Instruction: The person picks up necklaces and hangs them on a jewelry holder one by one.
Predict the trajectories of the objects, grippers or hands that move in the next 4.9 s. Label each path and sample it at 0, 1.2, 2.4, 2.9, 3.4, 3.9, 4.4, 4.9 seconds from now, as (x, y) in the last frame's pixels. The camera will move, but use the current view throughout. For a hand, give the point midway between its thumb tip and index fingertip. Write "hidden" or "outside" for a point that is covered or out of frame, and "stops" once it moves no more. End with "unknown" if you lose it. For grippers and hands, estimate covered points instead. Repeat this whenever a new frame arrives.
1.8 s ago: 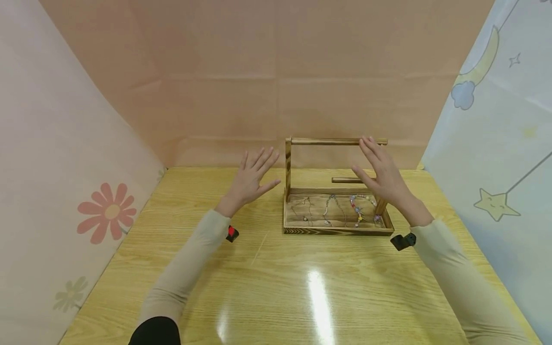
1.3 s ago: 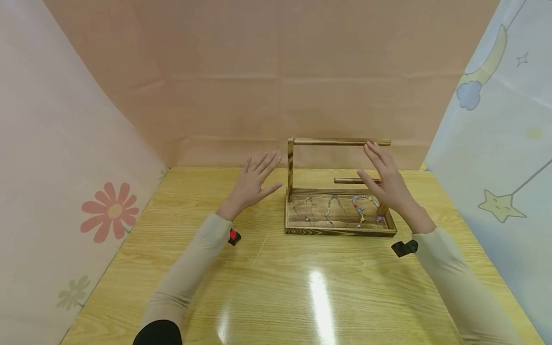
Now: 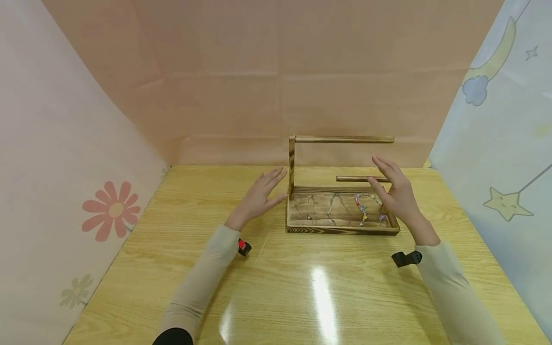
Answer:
left hand: (290, 184) (295, 195) (296, 205) (297, 210) unknown
right hand: (378, 168) (380, 188) (375, 201) (372, 203) (373, 204) (370, 209) stops

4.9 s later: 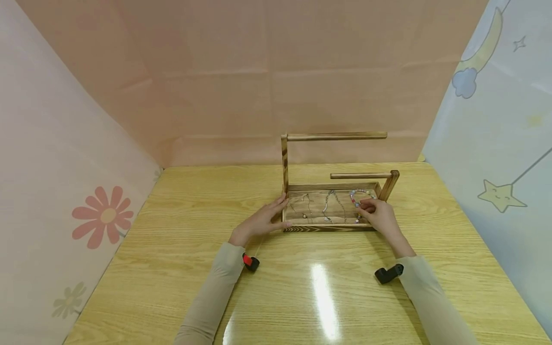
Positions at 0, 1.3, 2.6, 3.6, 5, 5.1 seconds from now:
colorful beaded necklace with purple pendant: (357, 203) (357, 203) (359, 203) (360, 199) (366, 193) (365, 192)
right hand: (365, 207) (365, 211) (365, 200) (366, 197) (374, 186) (373, 185)

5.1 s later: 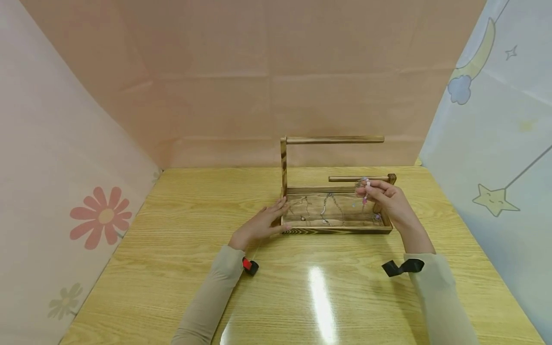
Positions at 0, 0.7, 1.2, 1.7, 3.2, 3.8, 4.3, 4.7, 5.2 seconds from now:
colorful beaded necklace with purple pendant: (363, 195) (362, 189) (362, 182) (359, 180) (350, 164) (343, 161) (335, 157) (332, 154) (326, 153)
right hand: (371, 187) (373, 177) (374, 167) (371, 163) (363, 141) (354, 136) (347, 131) (341, 127) (334, 127)

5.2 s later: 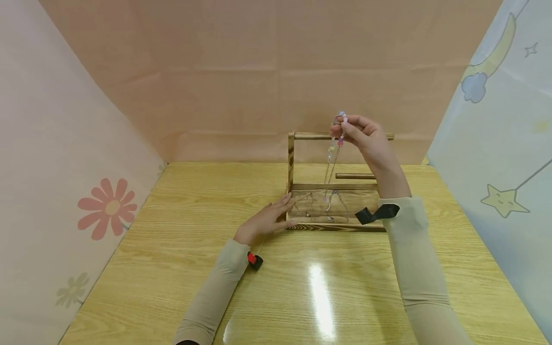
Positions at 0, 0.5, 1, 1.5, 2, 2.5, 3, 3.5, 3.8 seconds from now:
colorful beaded necklace with purple pendant: (336, 149) (336, 148) (337, 150) (344, 149) (350, 150) (354, 150) (358, 151) (364, 153) (366, 154)
right hand: (345, 122) (345, 121) (347, 122) (354, 122) (362, 122) (367, 123) (371, 124) (378, 125) (380, 125)

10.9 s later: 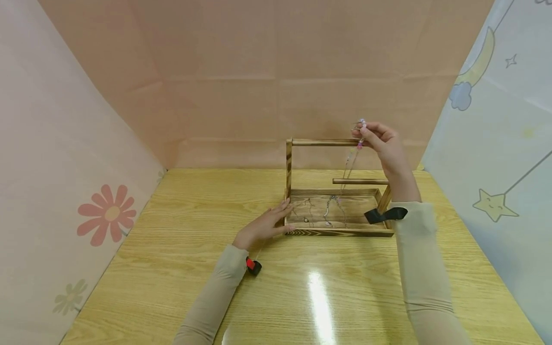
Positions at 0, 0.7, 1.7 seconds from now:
colorful beaded necklace with purple pendant: (354, 154) (346, 155) (338, 154)
right hand: (366, 127) (356, 128) (345, 126)

